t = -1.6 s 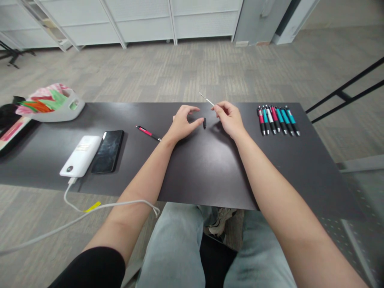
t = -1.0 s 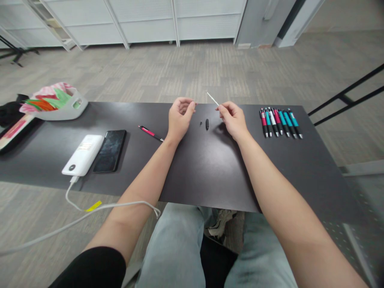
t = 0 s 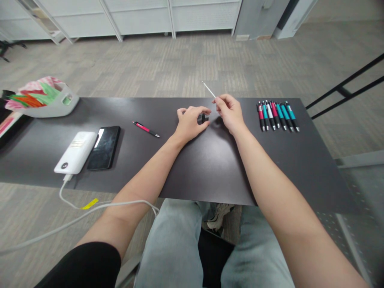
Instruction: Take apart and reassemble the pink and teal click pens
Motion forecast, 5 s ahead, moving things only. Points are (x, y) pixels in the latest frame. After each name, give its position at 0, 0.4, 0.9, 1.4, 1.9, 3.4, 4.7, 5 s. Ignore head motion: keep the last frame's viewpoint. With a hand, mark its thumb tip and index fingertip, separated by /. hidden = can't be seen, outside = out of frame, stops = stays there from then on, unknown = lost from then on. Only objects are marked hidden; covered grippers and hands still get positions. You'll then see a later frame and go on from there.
pink pen barrel: hidden hidden hidden hidden (227, 106) (229, 114) (228, 109) (221, 113)
white ink refill: (210, 91) (210, 91) (205, 97) (196, 106) (211, 121) stops
left hand: (207, 122)/(211, 115) (208, 124)/(207, 115) (210, 110)/(203, 105) (195, 85)/(189, 90) (217, 123)/(210, 116) (202, 110)/(202, 110) (201, 109)/(199, 112) (200, 107)/(199, 111)
right hand: (205, 91)/(213, 104) (204, 93)/(213, 104) (199, 98)/(212, 107) (203, 92)/(212, 106) (212, 87)/(215, 99) (217, 117)/(223, 110) (218, 113)/(223, 105) (215, 118)/(219, 112)

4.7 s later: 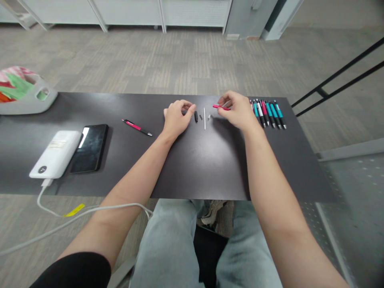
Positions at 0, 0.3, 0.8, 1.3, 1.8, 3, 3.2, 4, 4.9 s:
pink pen barrel: (221, 107) (214, 111) (212, 116) (213, 118) (212, 118) (211, 119) (211, 119) (211, 115) (182, 101)
left hand: (194, 106)/(193, 109) (193, 104)/(192, 109) (195, 103)/(193, 109) (194, 103)/(192, 110) (193, 103)/(192, 109) (196, 106)/(194, 108) (203, 113)/(202, 106) (210, 110)/(206, 111) (188, 83)/(183, 87)
right hand: (211, 111)/(216, 103) (209, 116)/(213, 110) (207, 113)/(211, 108) (210, 115)/(211, 110) (208, 118)/(207, 110) (201, 118)/(206, 115) (195, 115)/(204, 111) (199, 108)/(206, 103) (200, 120)/(205, 116)

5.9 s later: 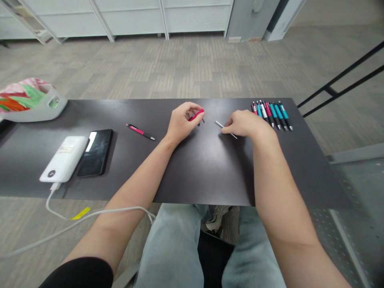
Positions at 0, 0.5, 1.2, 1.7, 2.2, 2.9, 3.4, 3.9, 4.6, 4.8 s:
white ink refill: (226, 130) (223, 97) (216, 104) (214, 104) (212, 103) (202, 95) (208, 103) (210, 106) stops
small pen spring: (203, 121) hidden hidden hidden hidden hidden (220, 99) (217, 100) (213, 103) (212, 103)
left hand: (205, 114)/(200, 113) (213, 119)/(205, 118) (215, 117)/(205, 117) (215, 116)/(205, 116) (215, 114)/(204, 114) (206, 103)/(197, 107) (206, 113)/(200, 113) stops
right hand: (222, 132)/(226, 132) (209, 98)/(219, 100) (200, 110)/(213, 107) (196, 106)/(213, 107) (195, 105)/(213, 109) (200, 123)/(202, 120) (210, 96)/(218, 98) (211, 93)/(219, 95) (207, 98)/(216, 95) (202, 105)/(210, 98)

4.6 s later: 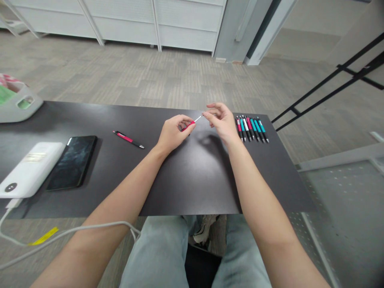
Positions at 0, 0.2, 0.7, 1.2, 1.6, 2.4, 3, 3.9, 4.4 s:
pink pen barrel: (188, 125) (189, 125) (183, 117) (187, 122) stops
white ink refill: (198, 118) (198, 118) (191, 107) (196, 114) (200, 118) hidden hidden hidden hidden
black pen grip: (189, 130) (189, 130) (189, 130) (208, 113) (209, 111) (197, 122) stops
small pen spring: (202, 115) (201, 115) (194, 102) (199, 110) (204, 115) hidden hidden hidden hidden
left hand: (194, 126)/(192, 125) (195, 126)/(192, 125) (190, 117)/(185, 117) (193, 122)/(189, 123) (197, 127)/(192, 127) (196, 126)/(191, 125) (195, 126)/(191, 126) (194, 127)/(192, 126) (194, 122)/(193, 126)
right hand: (197, 111)/(205, 108) (192, 116)/(200, 110) (185, 135)/(185, 125) (197, 104)/(206, 104) (201, 100)/(208, 102) (191, 117)/(205, 121) stops

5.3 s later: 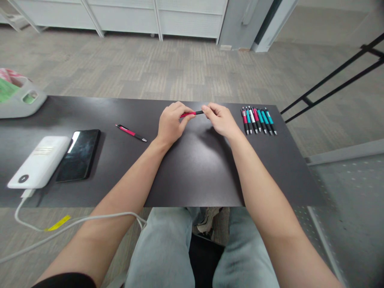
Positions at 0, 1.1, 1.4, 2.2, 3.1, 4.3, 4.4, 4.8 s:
pink pen barrel: (188, 114) (181, 110) (184, 112) (187, 114) (188, 116) stops
black pen grip: (200, 112) (192, 103) (197, 109) (199, 112) (202, 115) stops
silver pen tip: hidden (204, 108) (208, 104) (206, 111) (208, 115) (210, 111) (211, 109) (209, 112)
left hand: (195, 115)/(192, 118) (186, 110)/(185, 110) (188, 114)/(189, 113) (192, 116)/(191, 115) (196, 117)/(193, 117) (198, 117)/(195, 119) stops
right hand: (191, 103)/(207, 115) (193, 108)/(202, 110) (200, 101)/(211, 104) (198, 106)/(203, 103) (197, 104)/(199, 104) (198, 102)/(203, 98) (200, 101)/(204, 98) (200, 103)/(204, 102)

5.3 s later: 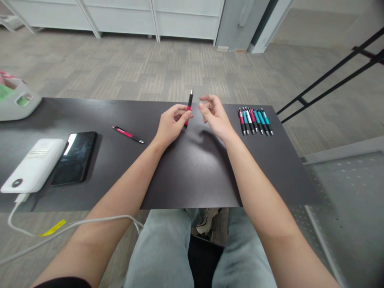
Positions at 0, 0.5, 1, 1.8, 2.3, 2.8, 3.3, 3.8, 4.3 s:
pink pen barrel: (188, 114) (194, 121) (236, 108) (236, 117) stops
black pen grip: (190, 100) (201, 129) (238, 121) (237, 128) stops
silver pen tip: (191, 92) (204, 134) (220, 133) (237, 133) stops
pink click pen with black grip: (128, 134) (128, 134) (128, 134) (128, 134) (128, 134) (135, 141) (191, 152) stops
left hand: (197, 110)/(191, 113) (192, 119)/(191, 118) (188, 120)/(186, 110) (187, 119)/(187, 117) (181, 124)/(188, 124) (144, 143)/(139, 148) (190, 140)/(180, 143) (186, 140)/(190, 144) (180, 136)/(187, 141)
right hand: (184, 101)/(191, 101) (181, 114)/(196, 122) (233, 113)/(234, 118) (236, 119)/(235, 120) (192, 161)/(187, 156) (195, 161)/(193, 153) (200, 156)/(192, 164) (196, 155)/(190, 166) (194, 155)/(190, 161)

